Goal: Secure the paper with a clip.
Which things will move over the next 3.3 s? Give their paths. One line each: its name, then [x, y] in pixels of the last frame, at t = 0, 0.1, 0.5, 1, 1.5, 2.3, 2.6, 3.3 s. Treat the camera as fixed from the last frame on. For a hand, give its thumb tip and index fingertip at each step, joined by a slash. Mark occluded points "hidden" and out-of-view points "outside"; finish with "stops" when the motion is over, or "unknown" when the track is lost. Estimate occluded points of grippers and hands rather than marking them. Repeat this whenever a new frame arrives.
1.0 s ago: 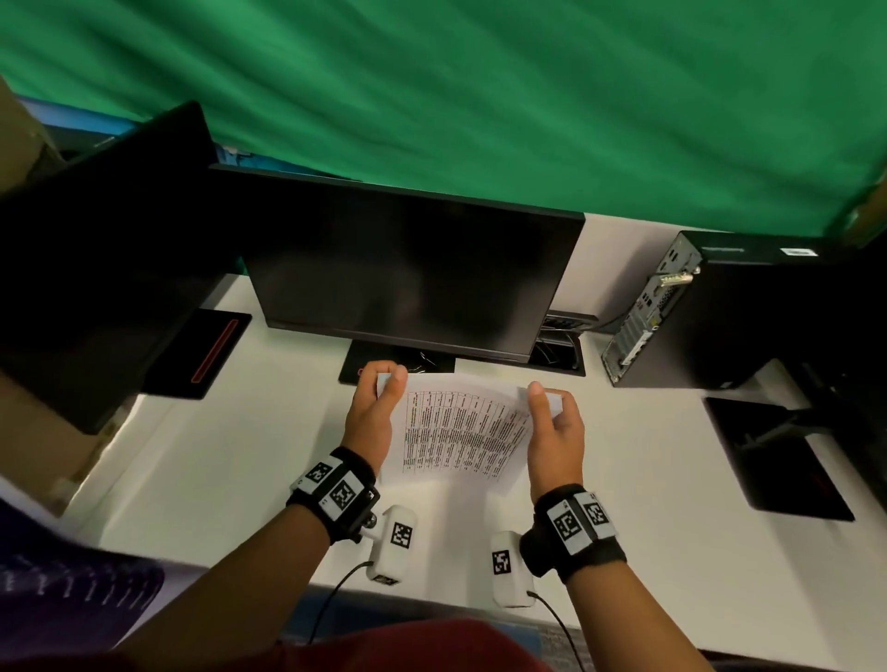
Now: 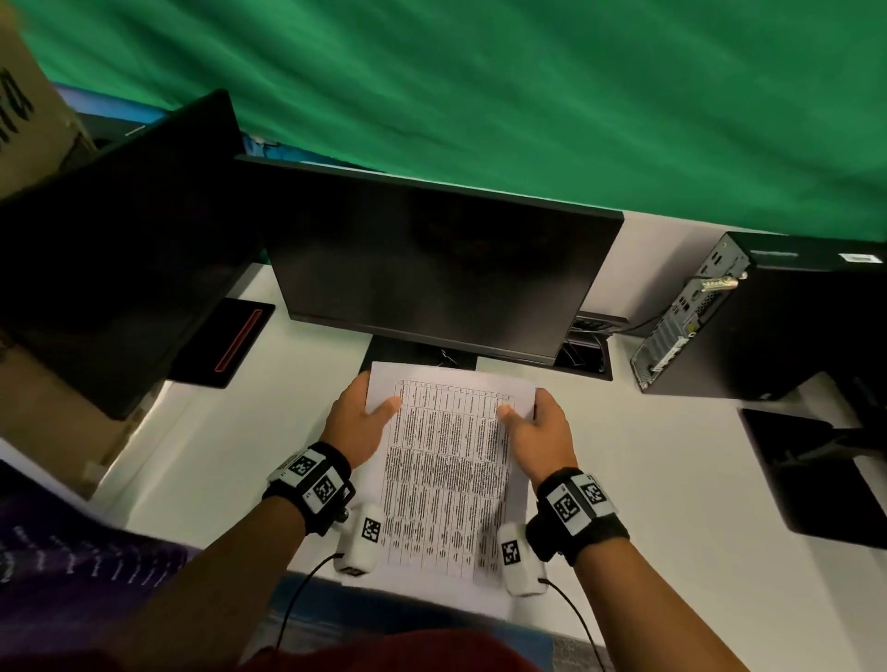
stack of printed white papers: [445, 482] [429, 490] [403, 499] [399, 498] [398, 497] [391, 495] [389, 497] [403, 502]
black binder clip: [448, 358] [448, 358] [448, 358] [431, 363] [415, 381] [389, 399] [390, 405] [410, 413]
left hand: [396, 396]/[392, 380] [385, 409]/[382, 397] [364, 432]/[358, 420] [362, 429]/[356, 415] [363, 432]/[363, 418] [357, 432]/[359, 413] [357, 431]/[358, 413] [374, 433]/[375, 411]
right hand: [506, 403]/[512, 404] [484, 415]/[491, 413] [458, 407]/[471, 386] [434, 371]/[432, 359] [406, 390]/[419, 353] [397, 408]/[395, 392] [391, 410]/[391, 391] [396, 444]/[425, 437]

